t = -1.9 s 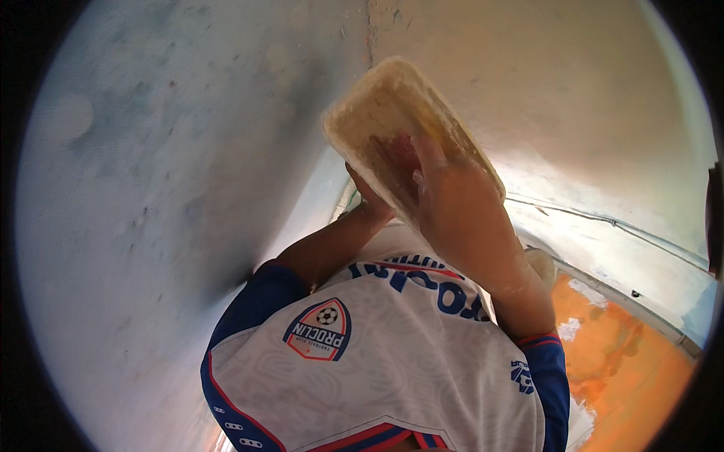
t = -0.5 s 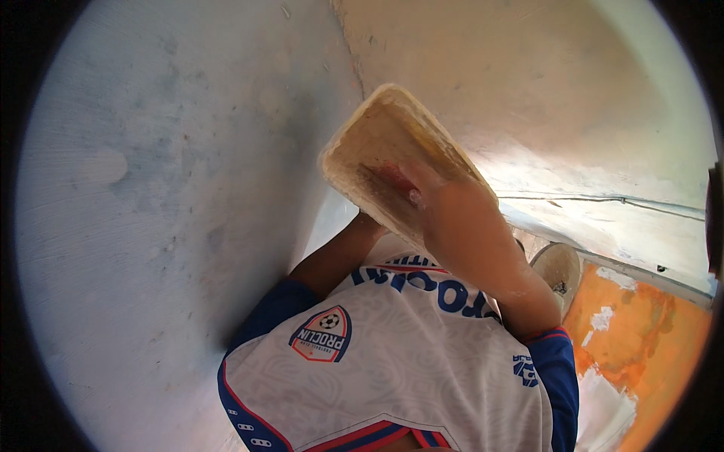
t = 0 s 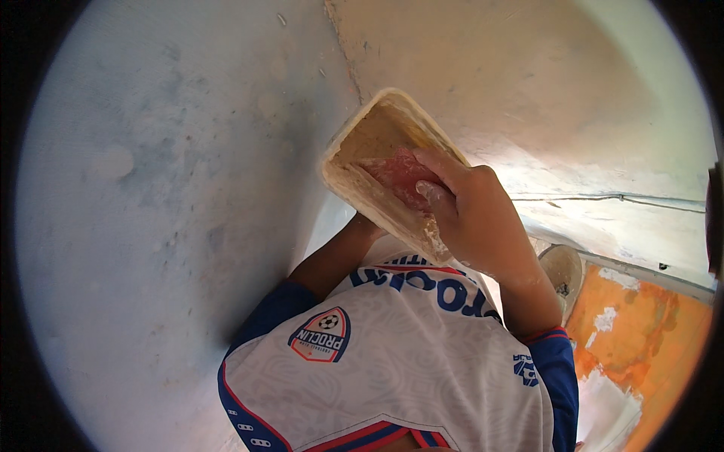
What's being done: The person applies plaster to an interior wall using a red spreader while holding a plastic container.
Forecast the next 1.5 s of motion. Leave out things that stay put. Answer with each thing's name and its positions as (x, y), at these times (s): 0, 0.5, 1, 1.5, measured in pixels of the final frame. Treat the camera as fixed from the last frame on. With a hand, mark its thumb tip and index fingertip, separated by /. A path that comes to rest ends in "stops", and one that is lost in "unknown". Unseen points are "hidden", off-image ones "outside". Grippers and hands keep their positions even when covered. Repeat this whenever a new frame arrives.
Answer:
rectangular plastic plaster container: (390, 158) (396, 168) (405, 166) (427, 168)
red plaster spreader: (400, 181) (410, 191) (464, 158) (508, 108)
left hand: (375, 161)/(425, 150) (390, 166)/(434, 157) (346, 155)/(386, 130) (361, 152)/(403, 130)
right hand: (431, 191)/(415, 160) (445, 199)/(427, 163) (500, 160)/(494, 128) (543, 121)/(531, 90)

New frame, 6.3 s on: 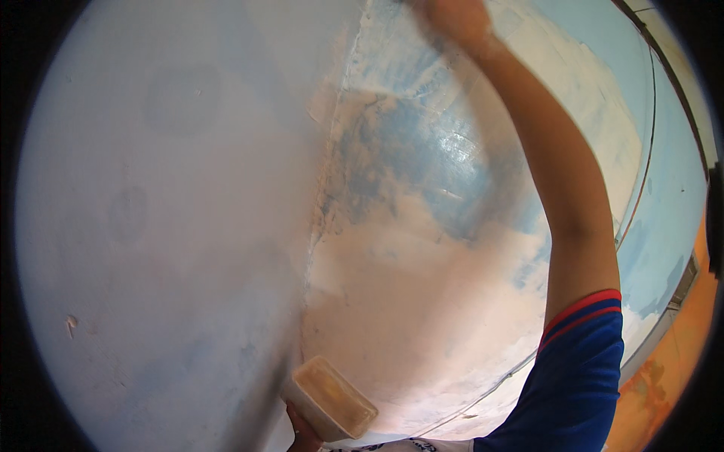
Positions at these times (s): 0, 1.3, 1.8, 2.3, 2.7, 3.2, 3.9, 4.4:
rectangular plastic plaster container: hidden hidden hidden (327, 409) (323, 409) (319, 413) (325, 426) (299, 413)
red plaster spreader: hidden (368, 115) (386, 72) (389, 76) (383, 82) (353, 259) (355, 401) (341, 392)
right hand: (420, 2)/outside (363, 139)/(333, 140) (383, 96)/(366, 86) (402, 97)/(383, 78) (399, 96)/(382, 76) (369, 260)/(365, 241) (372, 393)/(365, 386) (360, 380)/(348, 373)

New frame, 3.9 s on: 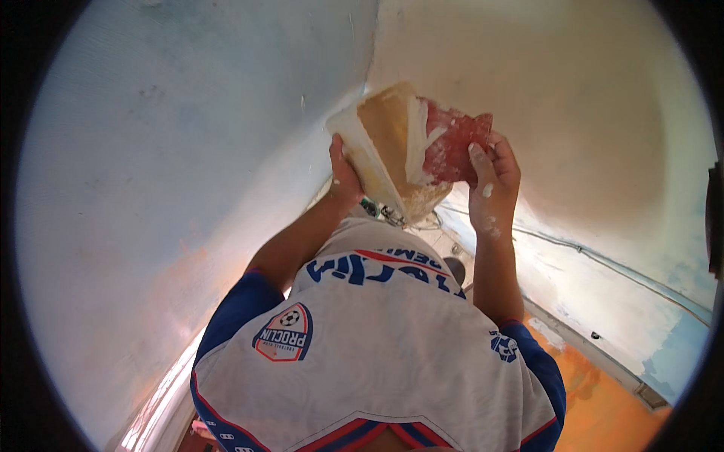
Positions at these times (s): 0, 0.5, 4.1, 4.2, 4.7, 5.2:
rectangular plastic plaster container: (387, 153) (366, 124) hidden hidden hidden (429, 164)
red plaster spreader: (447, 144) (439, 122) hidden hidden hidden hidden
left hand: (333, 134)/(371, 125) (312, 119)/(352, 104) unknown
right hand: (474, 147)/(470, 131) (474, 121)/(463, 102) unknown

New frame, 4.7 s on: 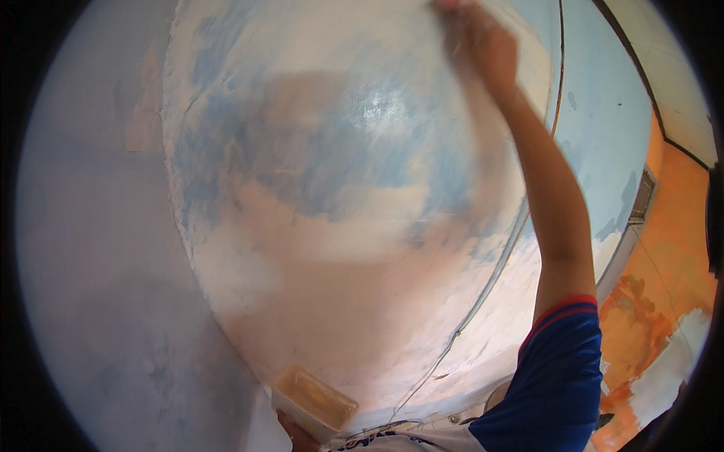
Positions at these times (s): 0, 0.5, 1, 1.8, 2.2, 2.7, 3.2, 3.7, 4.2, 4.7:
rectangular plastic plaster container: hidden (329, 406) (327, 408) (336, 406) (332, 407) (336, 406) (341, 405) (346, 403) (330, 398) (323, 399)
red plaster spreader: (449, 5) (457, 50) (463, 116) (466, 216) (465, 249) (520, 104) (541, 76) (479, 270) (474, 220) (506, 11)
right hand: (448, 39)/(444, 24) (503, 26)/(506, 14) (483, 142)/(478, 129) (535, 113)/(536, 96) (473, 270)/(472, 263) (518, 141)/(517, 122) (548, 107)/(548, 92) (486, 292)/(483, 286) (472, 250)/(470, 242) (512, 21)/(510, 9)

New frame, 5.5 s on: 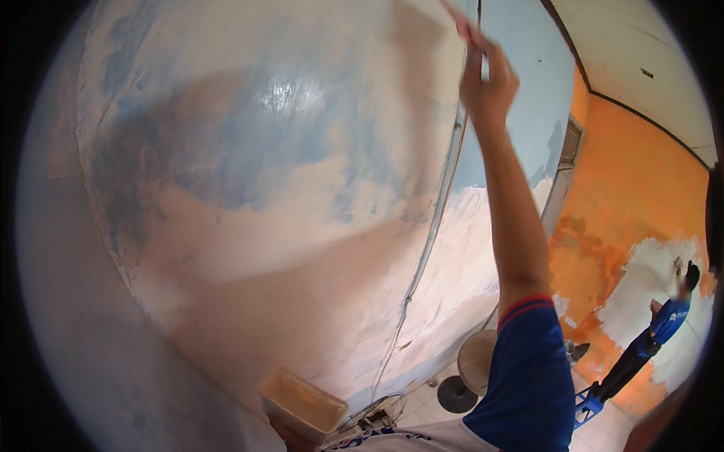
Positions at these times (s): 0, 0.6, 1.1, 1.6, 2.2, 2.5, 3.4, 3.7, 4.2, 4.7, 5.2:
rectangular plastic plaster container: (303, 406) (305, 402) (290, 396) (295, 400) (287, 407) (281, 405) (282, 404) (274, 409) (281, 411) (276, 410) (265, 419)
red plaster spreader: (462, 25) (404, 211) outside (355, 88) (279, 215) (312, 4) (248, 112) (237, 139) (207, 192) (179, 262) (168, 92)
left hand: (264, 416)/(283, 397) (264, 410)/(284, 391) (256, 409)/(275, 391) (254, 412)/(273, 392) (250, 416)/(269, 396) (249, 414)/(268, 394) (245, 416)/(264, 395) (240, 423)/(257, 400) (245, 426)/(261, 402) (242, 423)/(257, 400) (237, 430)/(249, 405)
right hand: (474, 49)/(472, 39) (420, 241)/(415, 235) (386, 3)/outside (387, 119)/(382, 105) (296, 248)/(284, 237) (349, 38)/(338, 15) outside (249, 183)/(232, 176) outside (184, 283)/(176, 271) (168, 124)/(166, 115)

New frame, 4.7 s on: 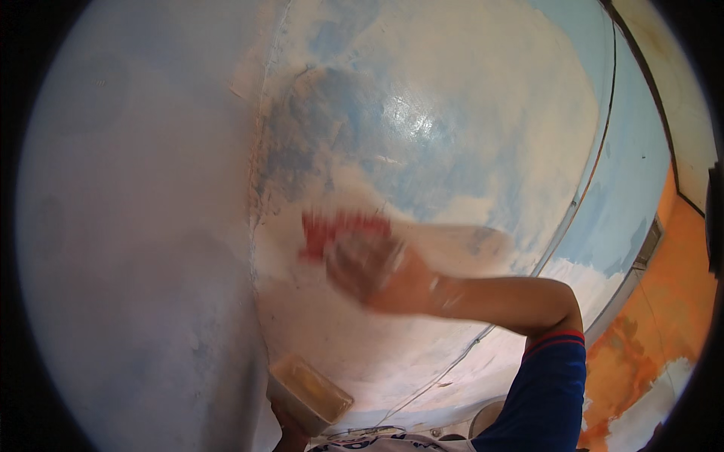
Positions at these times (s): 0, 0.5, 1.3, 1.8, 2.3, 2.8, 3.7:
rectangular plastic plaster container: (310, 393) (295, 397) (293, 396) (289, 396) (291, 398) (295, 404) (297, 403)
red plaster spreader: (339, 231) (363, 81) (291, 199) outside hidden hidden outside
left hand: (270, 393)/(295, 378) (261, 396)/(284, 379) (257, 403)/(279, 383) (252, 406)/(270, 385) (255, 407)/(273, 384) (259, 414)/(275, 392) (263, 415)/(279, 393)
right hand: (334, 250)/(334, 236) (353, 108)/(355, 99) (288, 244)/(283, 233) outside outside (298, 134)/(284, 125) outside

